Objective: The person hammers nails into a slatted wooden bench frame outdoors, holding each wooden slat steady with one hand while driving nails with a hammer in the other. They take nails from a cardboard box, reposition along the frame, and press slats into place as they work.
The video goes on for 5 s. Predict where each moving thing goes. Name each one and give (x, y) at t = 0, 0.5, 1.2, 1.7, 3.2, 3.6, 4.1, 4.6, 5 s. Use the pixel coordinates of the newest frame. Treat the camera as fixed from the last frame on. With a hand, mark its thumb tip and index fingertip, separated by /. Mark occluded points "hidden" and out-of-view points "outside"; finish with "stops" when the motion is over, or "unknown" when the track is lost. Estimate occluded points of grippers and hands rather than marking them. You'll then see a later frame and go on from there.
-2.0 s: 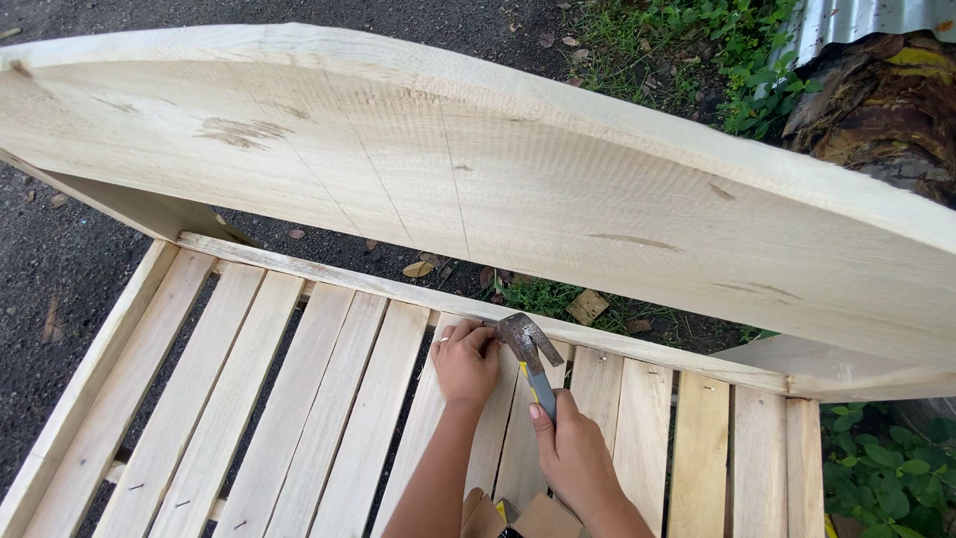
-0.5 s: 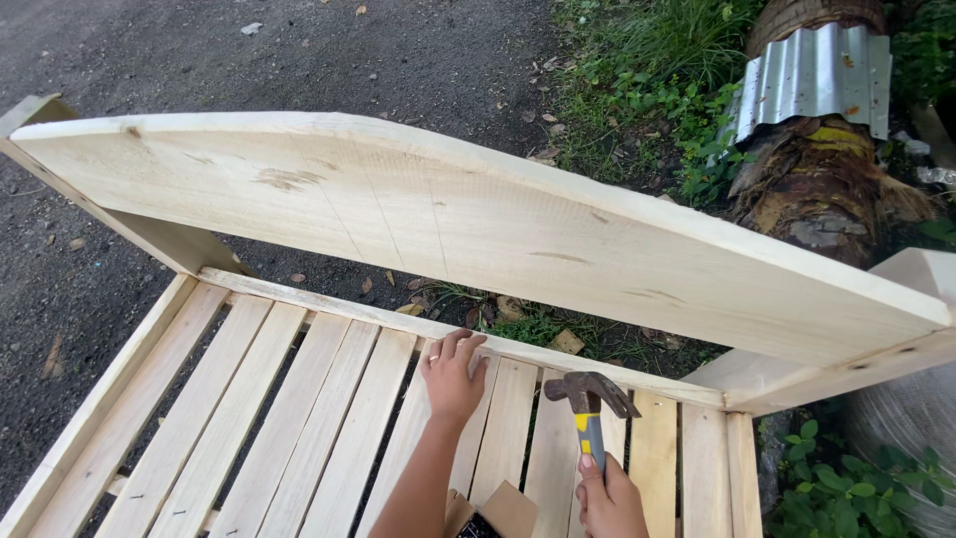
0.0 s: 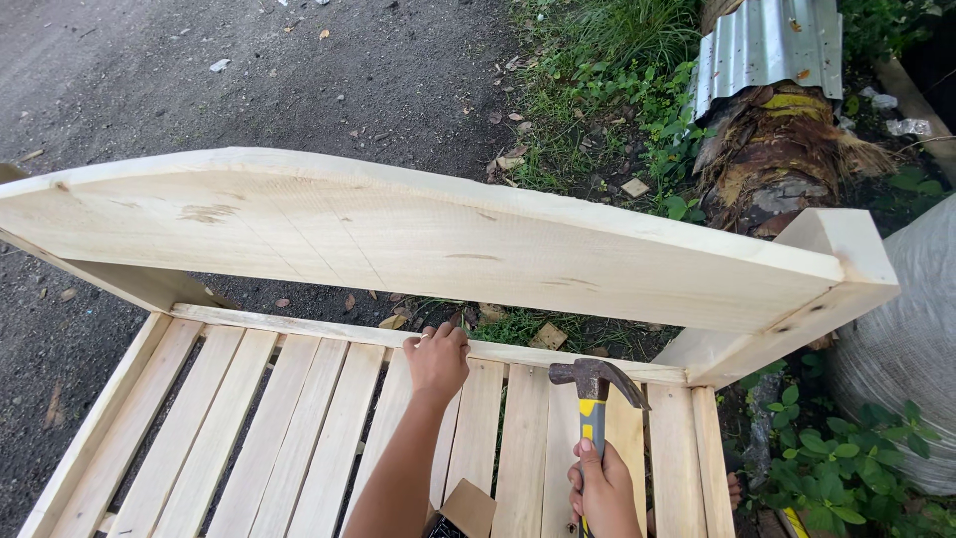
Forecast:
claw hammer with yellow and gray handle: (592, 424) (598, 426) (672, 455) (588, 438) (531, 467) (541, 426) (509, 417) (504, 402) (465, 380)
small dark nail: hidden hidden hidden hidden (432, 467) (389, 362) (407, 358) (416, 358) (416, 357)
left hand: (462, 344)/(463, 343) (486, 335)/(479, 307) (615, 385)/(618, 374) (443, 413)/(449, 406) (428, 459)/(432, 448) (398, 356)/(395, 356) (412, 354)/(410, 356) (420, 359)/(418, 360) (420, 359)/(418, 359)
right hand: (584, 435)/(572, 453) (590, 431)/(577, 447) (642, 460)/(647, 455) (563, 452)/(567, 443) (511, 499)/(514, 483) (521, 451)/(524, 440) (503, 449)/(505, 437) (498, 429)/(509, 430) (461, 401)/(475, 403)

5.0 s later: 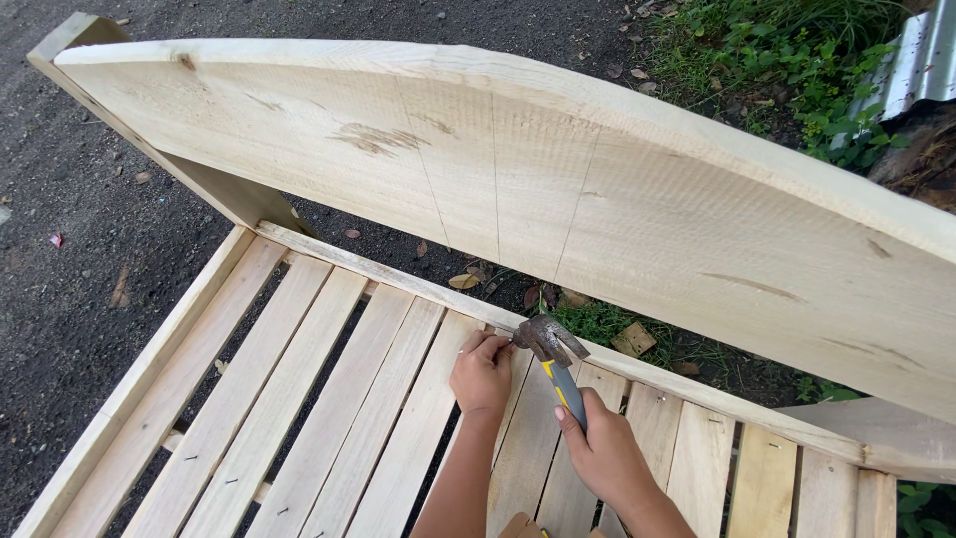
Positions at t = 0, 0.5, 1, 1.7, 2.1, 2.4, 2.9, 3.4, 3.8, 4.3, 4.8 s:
claw hammer with yellow and gray handle: (565, 384) (549, 387) (551, 383) (614, 433) (616, 486) (616, 486) (615, 488) (625, 431) (591, 415) (566, 385) (540, 363)
small dark nail: hidden hidden hidden hidden hidden hidden (566, 525) (456, 370) (453, 313) (457, 317) (464, 320)
left hand: (510, 344)/(506, 343) (508, 346)/(506, 344) (474, 352)/(467, 336) (502, 410)/(516, 407) (536, 523)/(541, 515) (536, 522)/(536, 521) (566, 523)/(564, 524) (462, 360)/(460, 355) (462, 306)/(458, 304) (460, 318)/(461, 316) (465, 323)/(465, 321)
right hand: (558, 408)/(570, 412) (546, 409)/(562, 406) (551, 405)/(567, 404) (603, 454)/(619, 463) (600, 501)/(607, 504) (598, 509)/(605, 510) (575, 520)/(589, 493) (595, 451)/(604, 449) (579, 449)/(591, 450) (552, 416)/(556, 411) (531, 380)/(546, 393)

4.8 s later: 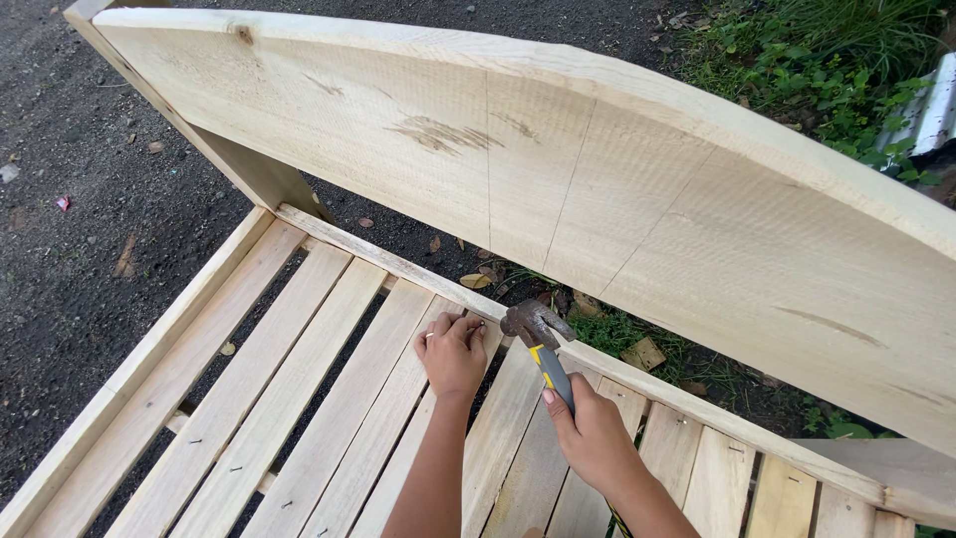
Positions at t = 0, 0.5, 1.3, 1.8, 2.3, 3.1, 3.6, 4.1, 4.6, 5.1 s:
claw hammer with yellow and gray handle: (556, 375) (518, 363) (514, 355) (625, 415) outside outside outside outside outside outside
small cardboard box of nails: outside outside outside outside outside outside outside outside (880, 8) outside
left hand: (480, 327)/(480, 325) (477, 330)/(476, 327) (444, 332)/(437, 307) (522, 379)/(527, 359) (572, 515)/(549, 509) outside outside outside (842, 8)/(820, 30) outside
right hand: (546, 393)/(560, 407) (512, 376)/(528, 381) (514, 371)/(530, 377) (610, 431)/(625, 450) outside outside outside outside (870, 22)/(863, 34) outside

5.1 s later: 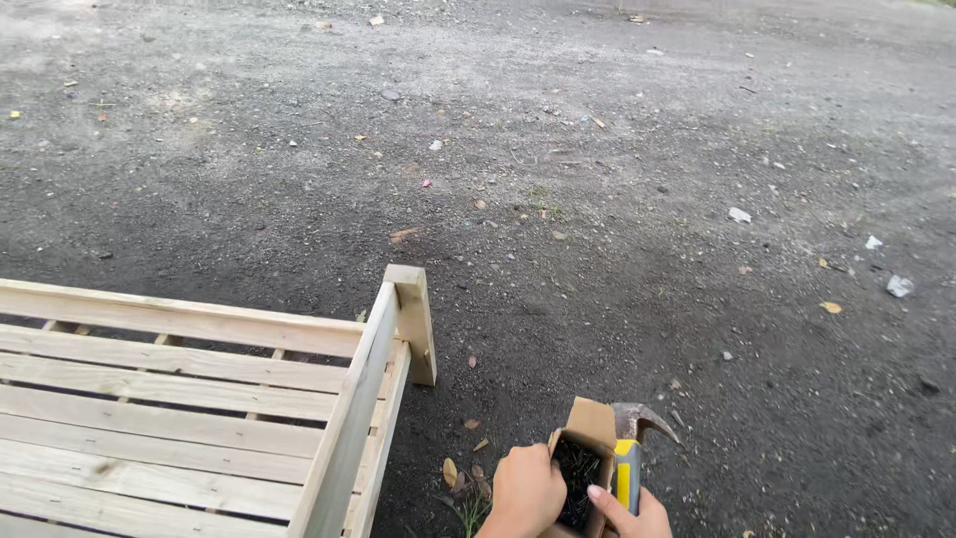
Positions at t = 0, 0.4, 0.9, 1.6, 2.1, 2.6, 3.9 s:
claw hammer with yellow and gray handle: (627, 474) (601, 264) (413, 189) (157, 240) (105, 399) (145, 509) outside
small cardboard box of nails: (578, 472) (566, 277) (399, 211) (188, 266) (174, 384) (229, 450) (244, 507)
left hand: (554, 466)/(546, 469) (545, 269)/(541, 279) (374, 219)/(376, 229) (190, 278)/(202, 283) (194, 389)/(209, 386) (247, 450)/(261, 453) (274, 497)/(276, 510)
right hand: (591, 483)/(603, 481) (578, 278)/(587, 285) (396, 207)/(409, 209) (181, 254)/(185, 250) (146, 385)/(140, 384) (167, 504)/(164, 493) outside

